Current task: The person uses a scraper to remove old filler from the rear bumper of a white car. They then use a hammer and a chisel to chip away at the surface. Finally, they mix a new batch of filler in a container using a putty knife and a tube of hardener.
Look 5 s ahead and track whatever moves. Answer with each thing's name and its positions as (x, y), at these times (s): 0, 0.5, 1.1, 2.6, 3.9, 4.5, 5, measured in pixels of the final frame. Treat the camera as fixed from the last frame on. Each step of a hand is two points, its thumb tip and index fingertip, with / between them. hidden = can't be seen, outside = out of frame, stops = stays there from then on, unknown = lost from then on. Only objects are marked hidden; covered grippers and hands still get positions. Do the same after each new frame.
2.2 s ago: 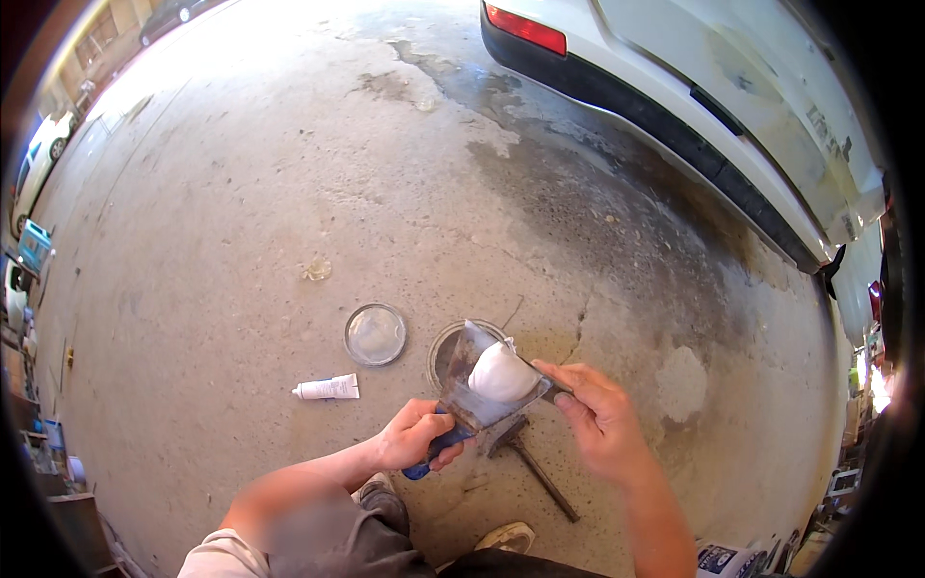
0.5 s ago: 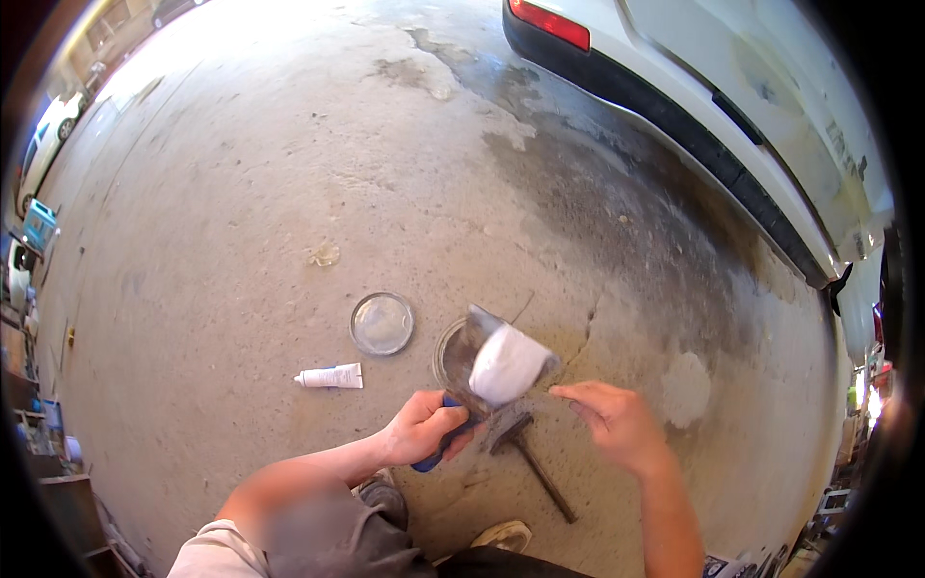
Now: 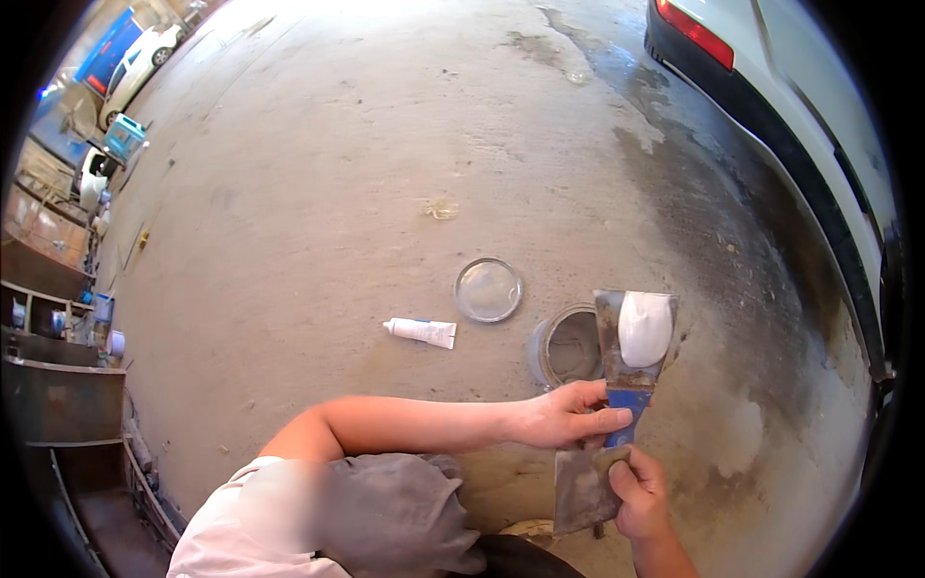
blue-handled putty knife: (629, 379) (623, 401) (612, 396) (595, 407) (597, 405) (594, 406) (611, 398)
flat metal scraper: (588, 488) (594, 485) (581, 480) (565, 492) (568, 488) (569, 489) (584, 479)
white hardener tube: (422, 332) (422, 329) (459, 348) (519, 385) (526, 380) (529, 375) (449, 327)
left hand: (627, 417)/(638, 421) (392, 340)/(394, 317) (468, 317)/(480, 315) (548, 388)/(525, 382) (544, 391)/(526, 380) (533, 393)/(515, 377) (467, 330)/(449, 314)
right hand: (615, 468)/(595, 462) (615, 466)/(602, 454) (602, 464)/(592, 468) (585, 477)/(572, 470) (584, 476)/(585, 472) (583, 478)/(583, 473) (604, 462)/(593, 464)

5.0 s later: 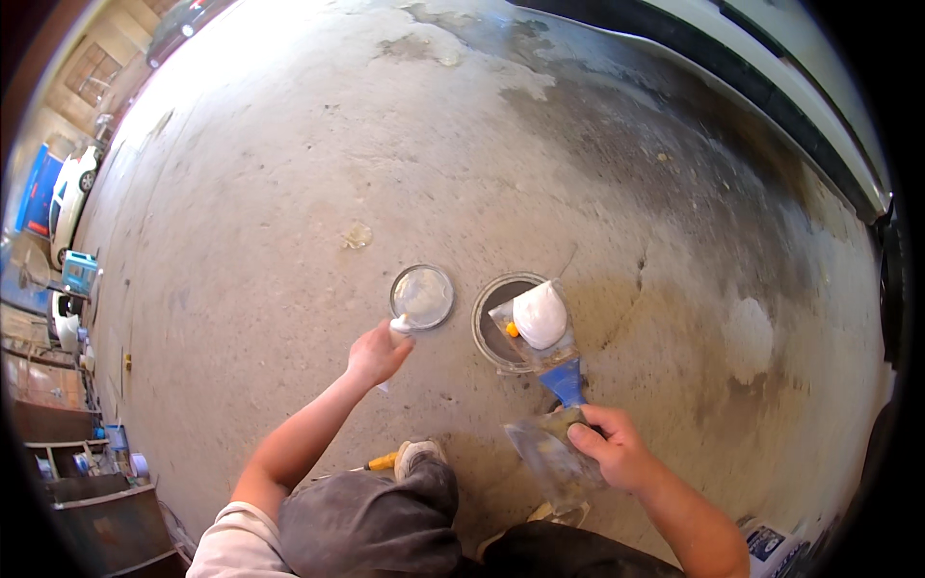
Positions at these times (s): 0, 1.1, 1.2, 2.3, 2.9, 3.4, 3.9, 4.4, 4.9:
white hardener tube: (392, 347) (354, 364) stops

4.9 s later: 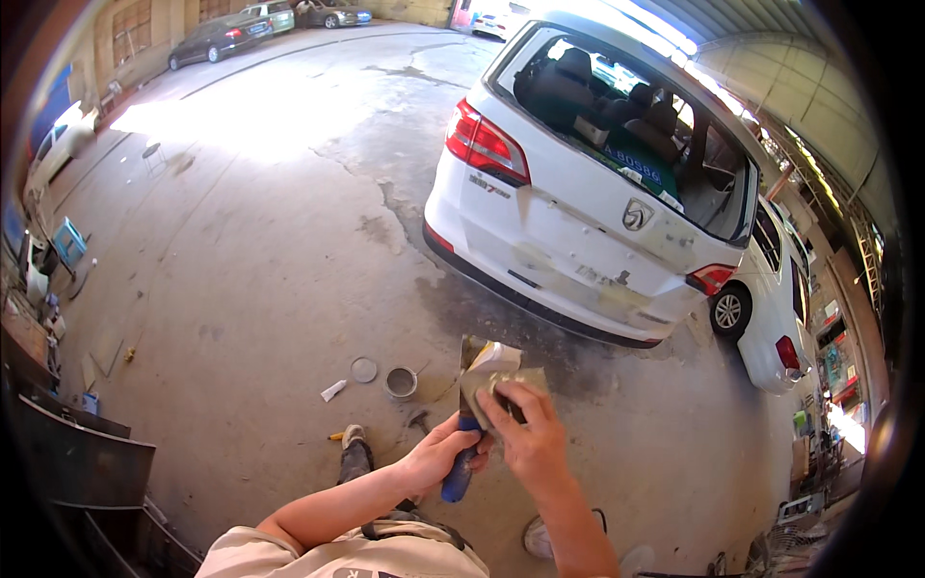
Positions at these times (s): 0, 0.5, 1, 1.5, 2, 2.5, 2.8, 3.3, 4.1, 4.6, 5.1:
blue-handled putty knife: (471, 412) (462, 431) (475, 430) (463, 439) (450, 427) (445, 430) (483, 424) (447, 409) (479, 409) (466, 430) (482, 431)
flat metal scraper: (502, 394) (535, 402) (528, 417) (549, 379) (478, 388) (515, 398) (478, 461) (590, 374) (522, 380) (523, 390) (490, 472)
left hand: (475, 433)/(489, 427) (445, 445)/(461, 456) (435, 440)/(480, 431) (444, 450)/(461, 464) (450, 441)/(463, 430) (430, 440)/(446, 457) (440, 438)/(481, 419) (442, 434)/(464, 423) (478, 436)/(490, 429) (452, 447)/(465, 461) (440, 439)/(487, 427)
right hand: (514, 424)/(498, 397) (541, 422)/(532, 405) (529, 417)/(517, 405) (573, 397)/(570, 378) (494, 420)/(477, 391) (521, 418)/(512, 404) (517, 413)/(505, 406) (608, 384)/(604, 362) (515, 419)/(506, 388) (540, 419)/(534, 397) (524, 413)/(511, 403)

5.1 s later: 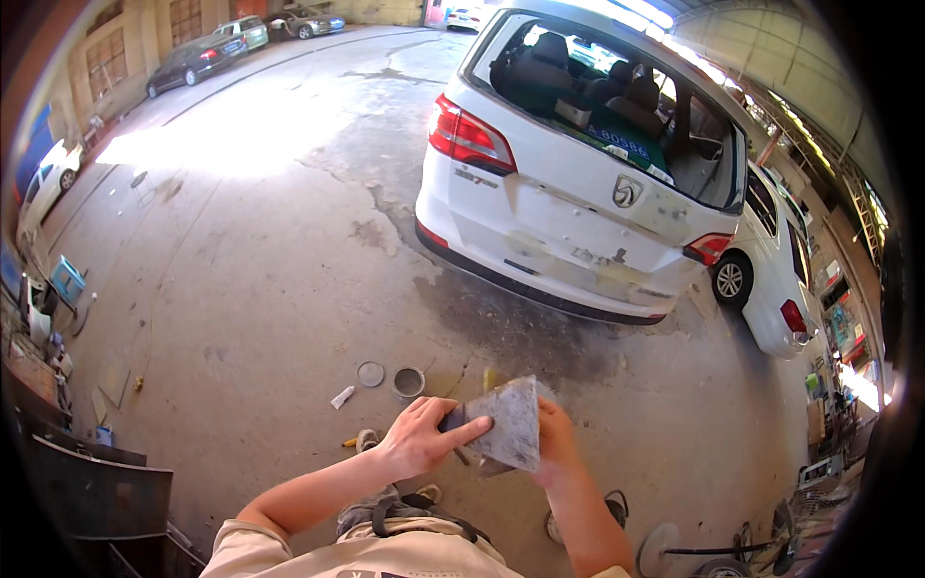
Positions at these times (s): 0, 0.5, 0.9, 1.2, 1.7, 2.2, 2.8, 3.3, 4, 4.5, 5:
blue-handled putty knife: (487, 423) (468, 434) (455, 408) (458, 416) (465, 430) (500, 418) (458, 398) (469, 415) (466, 423) (494, 407) (461, 397)
flat metal scraper: (499, 464) (561, 362) (517, 386) (498, 385) (517, 389) (551, 396) (597, 360) (544, 370) (500, 398) (513, 446) (558, 388)
left hand: (446, 435)/(491, 419) (454, 450)/(475, 457) (453, 436)/(474, 423) (462, 439)/(472, 434) (454, 441)/(469, 458) (462, 439)/(496, 412) (451, 426)/(474, 406) (461, 439)/(483, 429) (457, 444)/(472, 452) (451, 443)/(482, 420) (426, 426)/(455, 402)
right hand: (527, 401)/(514, 393) (583, 380)/(577, 356) (527, 403)/(515, 376) (501, 422)/(483, 395) (539, 410)/(527, 389) (542, 402)/(530, 397) (615, 364)/(609, 346) (553, 389)/(547, 363) (514, 422)/(499, 399) (530, 404)/(518, 396) (586, 375)/(577, 358)

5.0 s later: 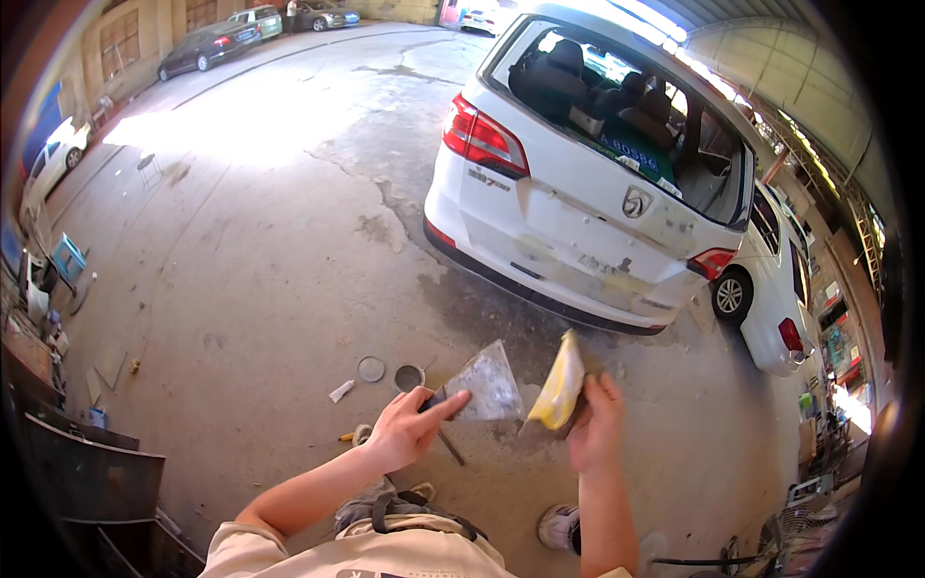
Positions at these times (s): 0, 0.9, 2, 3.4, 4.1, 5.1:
blue-handled putty knife: (470, 393) (459, 404) (486, 412) (470, 414) (497, 419) (455, 404)
flat metal scraper: (567, 387) (498, 379) (537, 426) (516, 392) (494, 459) (519, 379)
left hand: (432, 421)/(464, 398) (458, 438)/(471, 422) (443, 429)/(490, 413) (466, 436)/(479, 442) (450, 434)/(496, 423) (455, 433)/(469, 422)
right hand: (594, 376)/(586, 359) (506, 411)/(487, 383) (546, 398)/(535, 384) (532, 409)/(514, 393) (526, 405)/(514, 395) (530, 398)/(520, 372)

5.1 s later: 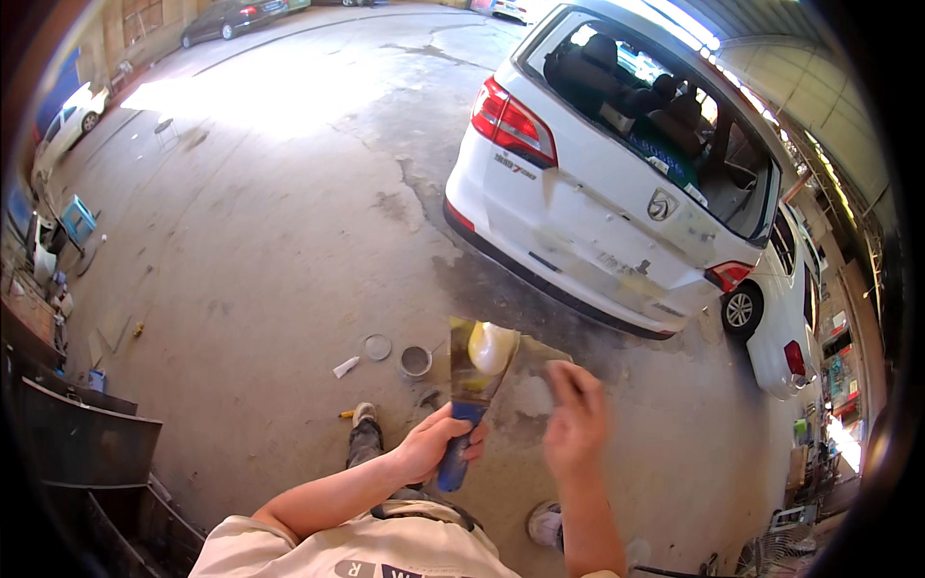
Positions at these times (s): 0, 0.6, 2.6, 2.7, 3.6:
blue-handled putty knife: (470, 396) (475, 414) (472, 400) (473, 396) (503, 403)
flat metal scraper: (539, 376) (528, 392) (495, 387) (496, 390) (551, 414)
left hand: (468, 426)/(482, 415) (465, 434)/(477, 443) (479, 423)/(487, 421) (478, 422)/(487, 423) (459, 418)/(507, 404)
right hand: (548, 396)/(542, 369) (542, 413)/(525, 396) (517, 408)/(500, 383) (522, 410)/(505, 387) (557, 396)/(547, 384)

